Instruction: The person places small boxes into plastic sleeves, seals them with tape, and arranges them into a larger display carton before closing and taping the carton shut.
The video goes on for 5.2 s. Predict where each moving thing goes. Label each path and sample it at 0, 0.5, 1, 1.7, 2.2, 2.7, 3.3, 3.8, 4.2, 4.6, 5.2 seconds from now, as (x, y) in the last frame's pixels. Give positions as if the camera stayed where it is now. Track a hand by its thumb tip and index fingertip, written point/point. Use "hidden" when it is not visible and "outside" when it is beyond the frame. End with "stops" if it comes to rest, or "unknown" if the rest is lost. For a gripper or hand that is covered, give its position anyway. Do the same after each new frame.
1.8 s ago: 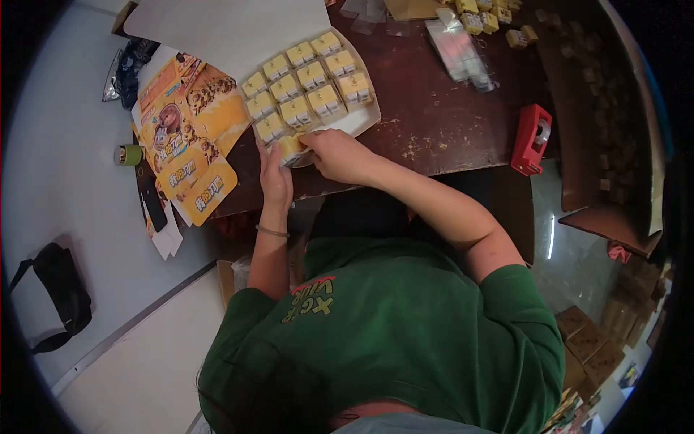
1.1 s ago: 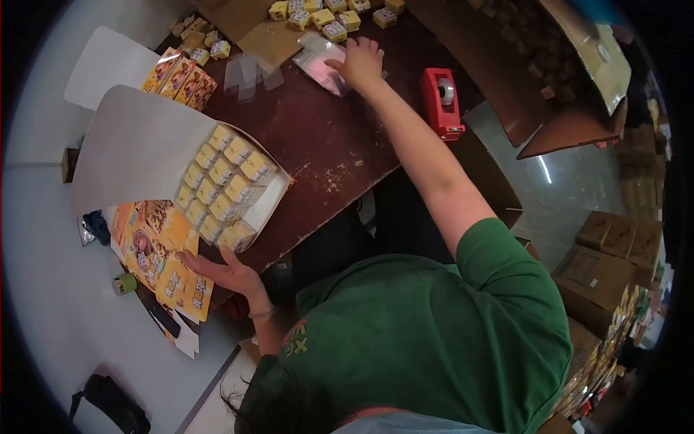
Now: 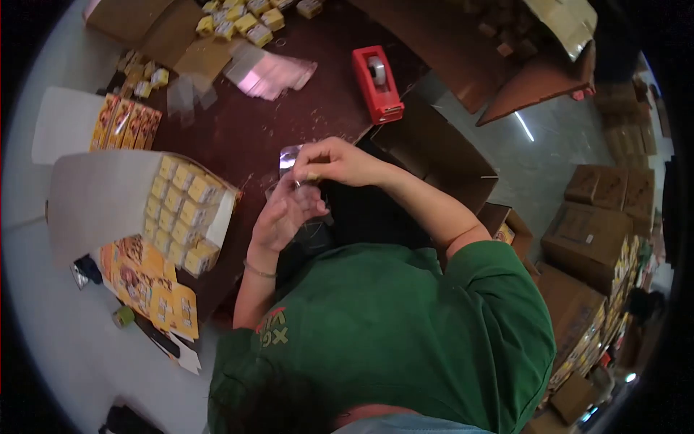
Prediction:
clear plastic sleeve: (304, 195) (311, 232) (312, 237) (284, 181) (277, 155) (272, 136) (272, 137) (325, 167) (325, 192) (298, 268) (267, 182)
small yellow picture-printed box: hidden hidden hidden hidden hidden hidden outside (311, 82) (298, 156) (293, 204) (289, 160)
left hand: (282, 205)/(304, 172) (312, 229)/(323, 211) (304, 252)/(306, 213) (257, 192)/(266, 148) (244, 124)/(253, 112) (243, 127)/(256, 126) (244, 128)/(258, 127) (276, 123)/(314, 108) (307, 180)/(298, 146) (252, 218)/(321, 199) (224, 182)/(241, 160)
right hand: (302, 178)/(298, 180) (313, 194)/(308, 187) (309, 234)/(297, 224) (284, 183)/(268, 163) (269, 138)/(244, 117) outside outside (330, 101)/(302, 66) (326, 180)/(301, 121) (308, 192)/(270, 195) (305, 179)/(289, 131)

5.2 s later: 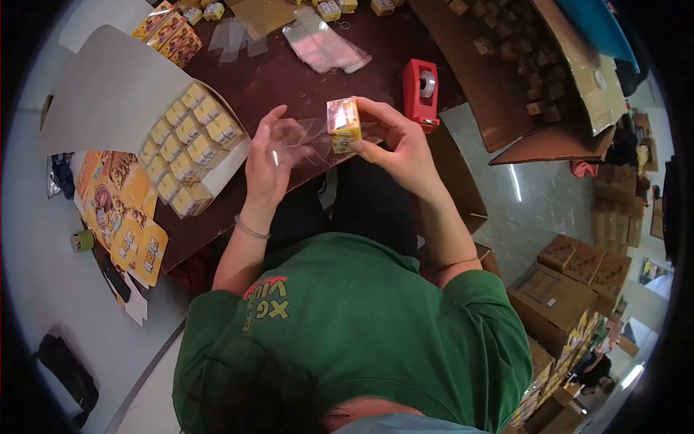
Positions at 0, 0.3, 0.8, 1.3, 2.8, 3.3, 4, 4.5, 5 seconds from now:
clear plastic sleeve: (304, 141) (292, 130) (297, 132) (298, 149) (307, 122) (300, 120) (319, 120) (317, 127) (306, 124)
small yellow picture-printed box: (344, 125) (337, 144) (327, 128) (322, 145) (307, 122) (300, 120) (319, 121) hidden hidden
small yellow and white box: (329, 10) (329, 10) (329, 10) (329, 10) (322, 13) (339, 92) (356, 105) (316, 118) (302, 122)
left hand: (263, 124)/(284, 111) (246, 127)/(265, 108) (254, 132)/(263, 111) (266, 136)/(277, 117) (316, 132)/(299, 107) (309, 129)/(297, 102) (322, 137)/(310, 109) (319, 140)/(312, 111) (294, 112)/(304, 98)
right hand: (353, 147)/(352, 100) (344, 160)/(341, 114) (333, 155)/(341, 111) (331, 169)/(343, 133) (319, 21)/(334, 12) (344, 98)/(338, 85) (352, 115)/(353, 89) (317, 131)/(305, 105) (318, 113)/(316, 105)

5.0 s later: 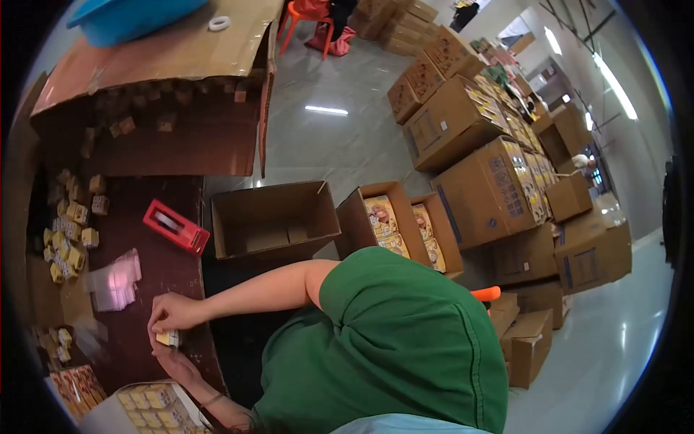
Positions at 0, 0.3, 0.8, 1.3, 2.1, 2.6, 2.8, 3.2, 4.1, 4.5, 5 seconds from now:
clear plastic sleeve: (168, 339) (167, 335) (164, 340) (174, 343) (167, 321) (173, 285) (176, 276) (177, 266) (178, 290) (177, 293) (171, 291)
small yellow and white box: (167, 337) (167, 341) (167, 346) (167, 352) (165, 312) (166, 286) (169, 277) (171, 267) (173, 292) (169, 295) hidden
left hand: (157, 341)/(150, 325) (159, 330)/(150, 316) (162, 330)/(154, 319) (191, 333)/(165, 325) (169, 316)/(147, 300) (178, 282)/(162, 268) (182, 273)/(172, 257) (182, 264)/(174, 252) (170, 287)/(168, 273) (167, 292)/(161, 279) (170, 285)/(157, 268)
right hand: (160, 332)/(154, 328) (170, 331)/(155, 326) (163, 340)/(156, 337) (164, 341)/(156, 340) (186, 321)/(152, 319) (188, 251)/(173, 218) (183, 235)/(181, 230) (192, 235)/(193, 236) (190, 289)/(191, 291) (194, 287)/(197, 277) (180, 273)/(162, 245)

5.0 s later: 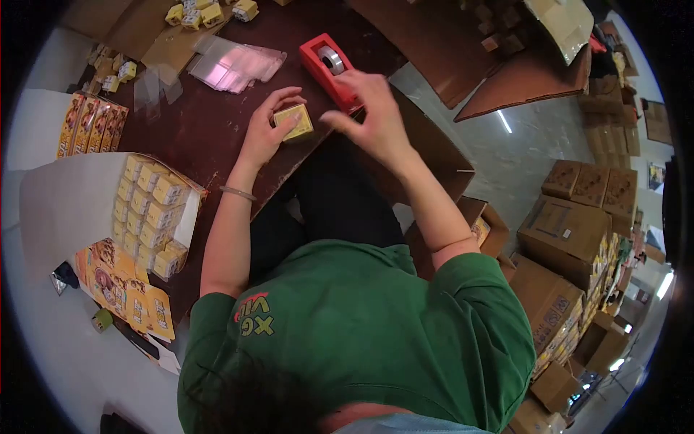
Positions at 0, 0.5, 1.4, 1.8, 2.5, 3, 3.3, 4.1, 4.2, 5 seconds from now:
clear plastic sleeve: (293, 122) (329, 110) (255, 173) (166, 232) (181, 204) (177, 201) stops
small yellow picture-printed box: (293, 122) (329, 111) (272, 172) (171, 231) hidden hidden hidden hidden hidden hidden
small yellow and white box: hidden hidden (241, 173) (158, 233) (180, 204) (176, 200) stops
clear plastic sleeve: hidden hidden hidden hidden hidden hidden (222, 67) (226, 164) (241, 182) (279, 236)
left hand: (298, 115)/(299, 90) (333, 106)/(339, 91) (231, 160)/(260, 151) (190, 254)/(165, 241) (196, 216)/(189, 214) (197, 214)/(195, 212) (204, 223)/(194, 218) (230, 184)/(236, 136) (246, 205)/(255, 149) (283, 228)/(296, 211)
right hand: (328, 118)/(339, 80) (362, 104)/(359, 109) (284, 189)/(261, 158) (189, 230)/(157, 225) (217, 206)/(183, 184) (195, 201)/(188, 186) (206, 116)/(211, 93) (261, 165)/(264, 152) (264, 166)/(257, 141) (284, 204)/(278, 194)

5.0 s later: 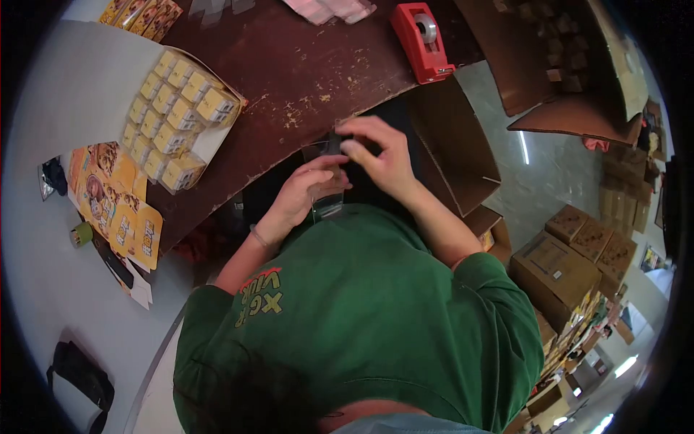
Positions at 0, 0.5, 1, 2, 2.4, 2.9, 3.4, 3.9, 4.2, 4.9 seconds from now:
clear plastic sleeve: (326, 177) (322, 182) (321, 131) (362, 111) (351, 151) (320, 156) (324, 118) (304, 90) (299, 96) (317, 111)
small yellow picture-printed box: hidden hidden hidden (421, 20) (338, 85) (324, 70) (335, 62) (329, 81) (325, 92) (306, 133)
left hand: (327, 172)/(344, 159) (325, 194)/(327, 154) (310, 143)/(305, 93) (329, 54)/(351, 66) (326, 78)/(376, 107) (274, 78)/(350, 103) (279, 73)/(327, 77) (240, 81)/(276, 63) (236, 89)/(274, 70) (294, 117)/(312, 80)
right hand: (346, 143)/(342, 132) (331, 175)/(321, 164) (325, 132)/(316, 116) (440, 21)/(414, 8) (350, 84)/(342, 78) (334, 70)/(321, 56) (344, 75)/(344, 31) (338, 107)/(354, 49) (332, 123)/(345, 79) (335, 133)/(314, 131)

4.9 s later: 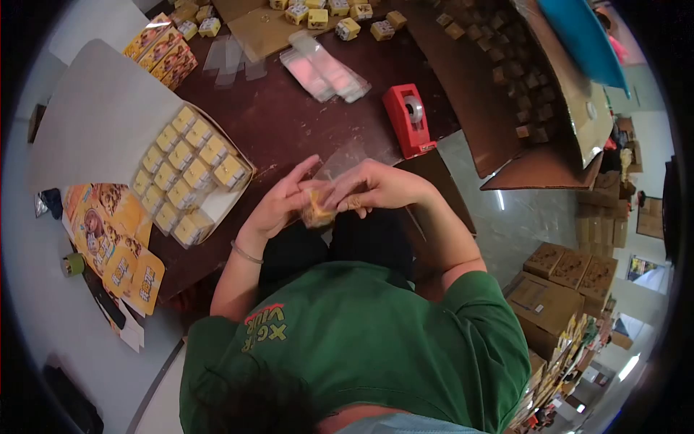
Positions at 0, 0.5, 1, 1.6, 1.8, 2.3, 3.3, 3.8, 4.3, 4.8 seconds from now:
clear plastic sleeve: (329, 190) (309, 147) (312, 154) (308, 165) (313, 170) (313, 165) (313, 167) (312, 169) (314, 173) (318, 169)
small yellow picture-printed box: (318, 207) (309, 147) (311, 155) hidden hidden hidden hidden hidden hidden hidden
small yellow and white box: (382, 30) (377, 35) (350, 123) (314, 153) (313, 166) (312, 162) (313, 164) (312, 171) (314, 172) (317, 167)
left hand: (310, 194)/(321, 159) (314, 162)/(295, 138) (316, 171)/(299, 145) (315, 176)/(301, 149) (316, 178)/(305, 151) (316, 177)/(304, 149) (304, 157)/(312, 142) (305, 156)/(311, 147) (321, 184)/(314, 152) (334, 182)/(309, 149)
right hand: (343, 208)/(325, 206) (369, 34)/(382, 29) (339, 137)/(361, 114) (324, 163)/(309, 132) (315, 174)/(309, 141) (309, 155)/(304, 145) (334, 184)/(326, 175) (311, 167)/(303, 157) (312, 162)/(313, 155) (307, 185)/(328, 152)

